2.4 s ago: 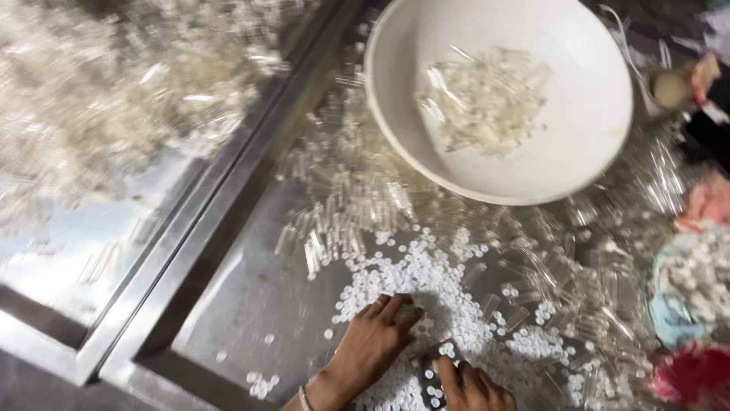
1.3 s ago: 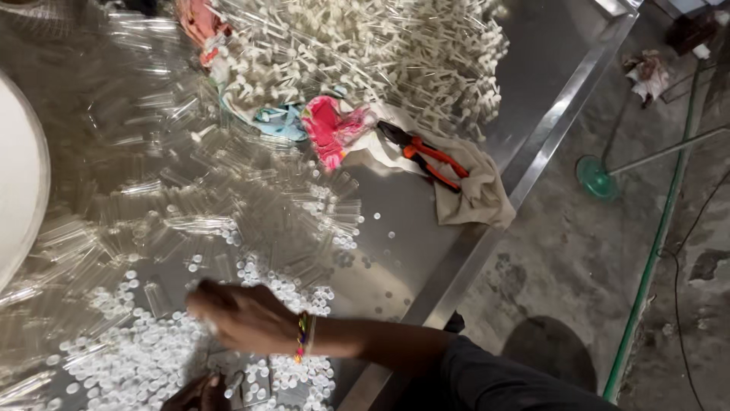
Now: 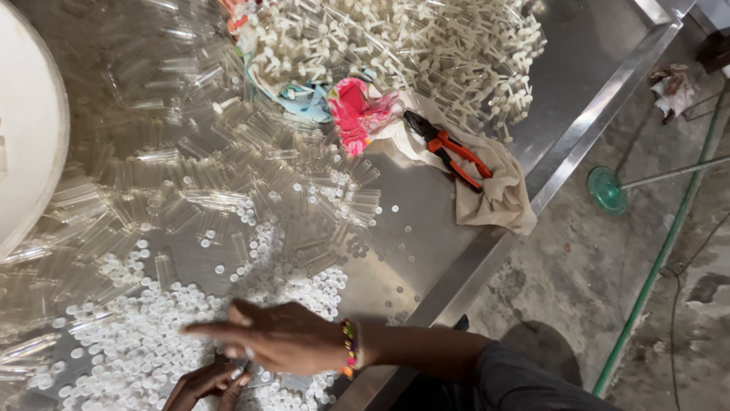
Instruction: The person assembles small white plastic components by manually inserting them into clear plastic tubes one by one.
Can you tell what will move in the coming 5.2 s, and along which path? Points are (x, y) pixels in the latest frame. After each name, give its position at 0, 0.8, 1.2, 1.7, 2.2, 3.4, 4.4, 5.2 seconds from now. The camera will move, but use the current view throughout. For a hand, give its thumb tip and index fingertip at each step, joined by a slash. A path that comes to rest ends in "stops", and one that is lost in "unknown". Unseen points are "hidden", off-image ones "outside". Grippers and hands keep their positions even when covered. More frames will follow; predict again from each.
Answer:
bunch of clear tubes with white caps: (237, 346) (260, 362) (256, 373) (251, 388) hidden (266, 257) (263, 351) (268, 402)
left hand: (237, 384)/(243, 367) (243, 383)/(235, 367) (236, 393)/(229, 362) (202, 373)/(187, 357) (201, 377)/(197, 361) (245, 390)/(238, 379) (247, 390)/(235, 383) outside/(215, 410)
right hand: (253, 343)/(207, 333) (247, 385)/(258, 364) (254, 385)/(229, 368) outside/(231, 399) (243, 308)/(204, 318) (291, 278)/(255, 259) (260, 351)/(240, 336) outside/(233, 403)

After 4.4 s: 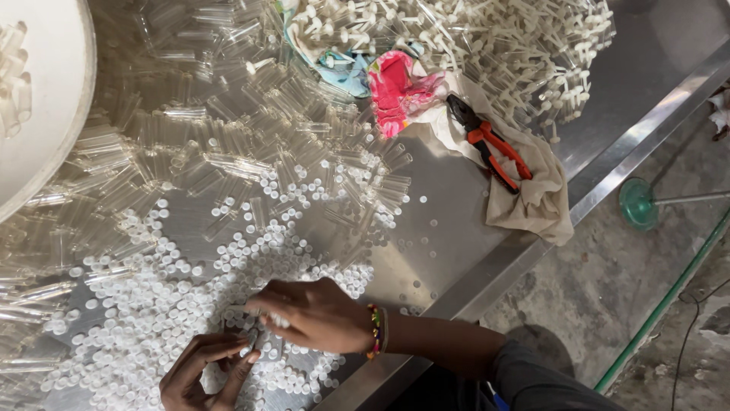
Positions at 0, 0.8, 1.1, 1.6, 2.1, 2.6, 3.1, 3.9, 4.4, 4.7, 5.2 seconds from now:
bunch of clear tubes with white caps: (274, 319) (276, 371) (264, 354) (261, 348) (272, 334) (268, 339) (293, 249) (259, 287) (263, 263) (265, 249) (268, 227)
left hand: (253, 352)/(243, 344) (236, 373)/(222, 368) (212, 358)/(203, 351) (203, 336)/(196, 326) (219, 329)/(215, 315) (207, 323)/(203, 312) (224, 331)/(223, 318) (221, 350)/(218, 334) (228, 346)/(222, 321) (204, 334)/(198, 315) (200, 329)/(197, 321)
right hand: (271, 317)/(253, 299) (240, 379)/(242, 366) (239, 365)/(239, 353) (251, 363)/(238, 352) (264, 351)/(246, 339) (245, 360)/(246, 343) (271, 245)/(266, 240) (244, 293)/(235, 277) (241, 349)/(222, 343) (239, 346)/(234, 335) (265, 228)/(261, 212)

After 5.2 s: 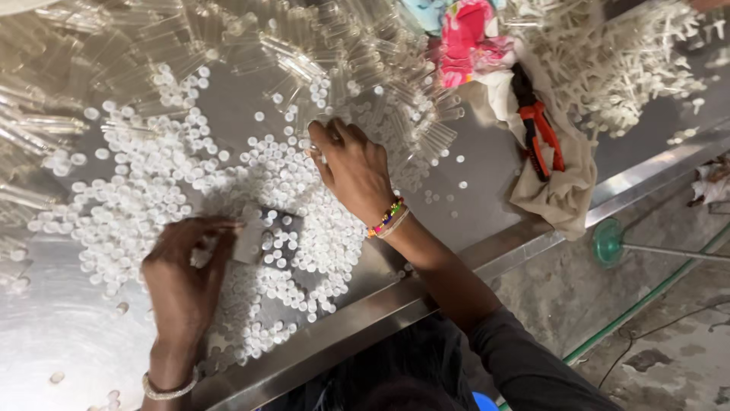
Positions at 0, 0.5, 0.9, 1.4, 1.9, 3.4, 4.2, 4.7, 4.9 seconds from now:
square metal jig plate with pin: (265, 236) (265, 236) (265, 236) (265, 236) (265, 236) (265, 236) (265, 236) (265, 236) (203, 231)
bunch of clear tubes with white caps: (317, 151) (341, 131) (272, 173) (290, 260) (290, 253) (294, 245) (98, 131) hidden hidden
left hand: (222, 229)/(223, 220) (245, 253)/(247, 241) (252, 255)/(245, 244) (242, 250)/(227, 236) (219, 226)/(220, 213) (227, 271)/(211, 254) (201, 240)/(204, 233) (209, 253)/(202, 227) (223, 253)/(216, 242)
right hand: (312, 151)/(317, 132) (326, 124)/(314, 105) (272, 173)/(242, 166) (260, 250)/(252, 241) (244, 251)/(249, 241) (272, 241)/(269, 229) outside (244, 220)/(225, 202) (296, 362)/(276, 352)

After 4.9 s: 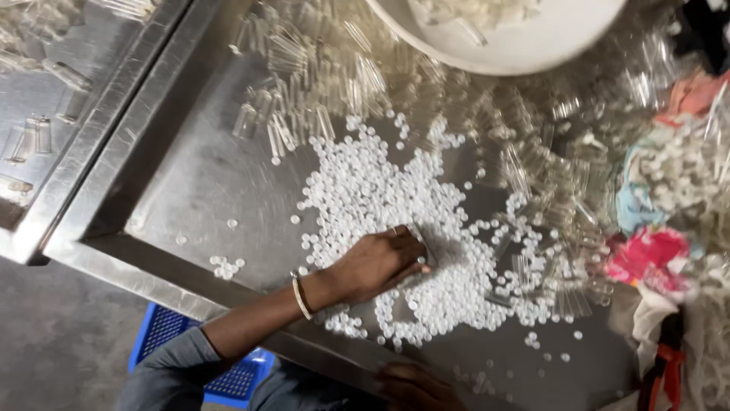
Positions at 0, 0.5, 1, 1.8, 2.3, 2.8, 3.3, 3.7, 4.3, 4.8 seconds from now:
square metal jig plate with pin: (419, 247) (394, 246) (411, 307) (416, 287) stops
pile of small white plastic caps: (394, 217) (410, 226) (427, 203) (434, 223) (451, 210) (450, 194) stops
left hand: (424, 273)/(418, 260) (392, 208)/(394, 231) (439, 299)/(425, 304) (415, 281)/(412, 204) (425, 267)/(430, 224) (416, 246)/(414, 239) (424, 260)/(426, 254) (441, 305)/(449, 296) (424, 307)/(449, 301) (441, 281)/(452, 273)
right hand: (395, 395)/(389, 372) (371, 356)/(357, 329) (466, 286)/(465, 267) (457, 294)/(480, 252) (506, 241)/(528, 215) (513, 269)/(519, 253) (496, 281)/(494, 261) (468, 283)/(474, 265) (457, 294)/(459, 282) (473, 285)/(475, 266)

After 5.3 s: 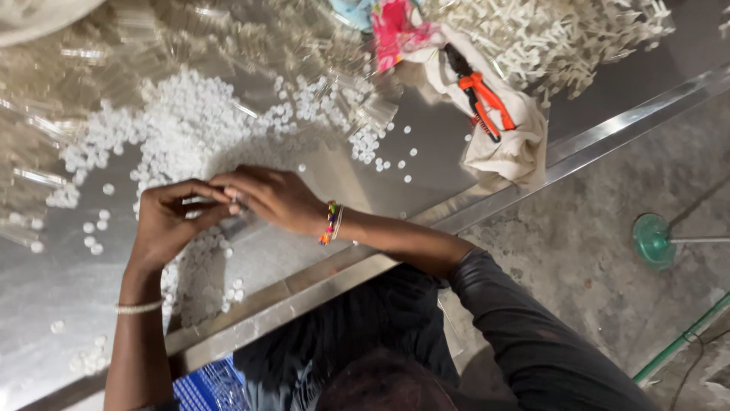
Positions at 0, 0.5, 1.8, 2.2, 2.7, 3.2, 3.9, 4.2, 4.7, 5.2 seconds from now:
bunch of clear tubes with white caps: hidden hidden hidden hidden hidden (237, 189) (248, 235) (252, 226) (253, 223) hidden
left hand: (227, 207)/(226, 195) (221, 224)/(221, 206) (180, 208)/(174, 199) (181, 206)/(182, 195) (222, 228)/(220, 212) (212, 228)/(212, 213) (187, 220)/(190, 205) (180, 204)/(170, 185) (173, 198)/(171, 188) (183, 198)/(186, 191)
right hand: (236, 196)/(214, 178) (249, 180)/(242, 170) (212, 247)/(198, 228) (264, 117)/(268, 94) (264, 114)/(259, 88) (221, 193)/(219, 173) (225, 230)/(221, 224) (231, 227)/(227, 219) (226, 232)/(224, 211) (221, 85)/(209, 64)

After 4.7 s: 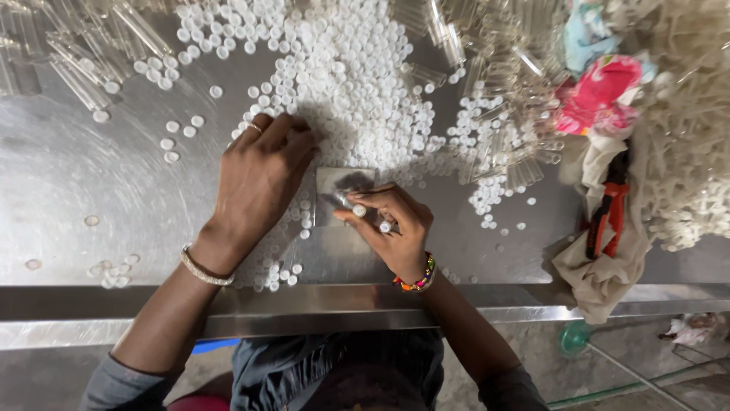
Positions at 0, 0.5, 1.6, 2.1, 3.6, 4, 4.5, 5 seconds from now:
bunch of clear tubes with white caps: (376, 221) hidden hidden hidden (380, 193) (386, 194) (394, 196) (403, 198)
left hand: (311, 150)/(315, 138) (326, 159)/(330, 153) (319, 186)/(339, 151) (316, 143)/(328, 119) (323, 193)/(336, 179) (315, 192)/(309, 166) (305, 175)/(315, 160) (288, 124)/(292, 110)
right hand: (341, 212)/(356, 194) (417, 53)/(426, 25) (346, 185)/(348, 169) (348, 182)/(346, 170) (349, 175)/(361, 151) (355, 206)/(366, 191) (355, 216)/(356, 201) (432, 178)/(373, 147)

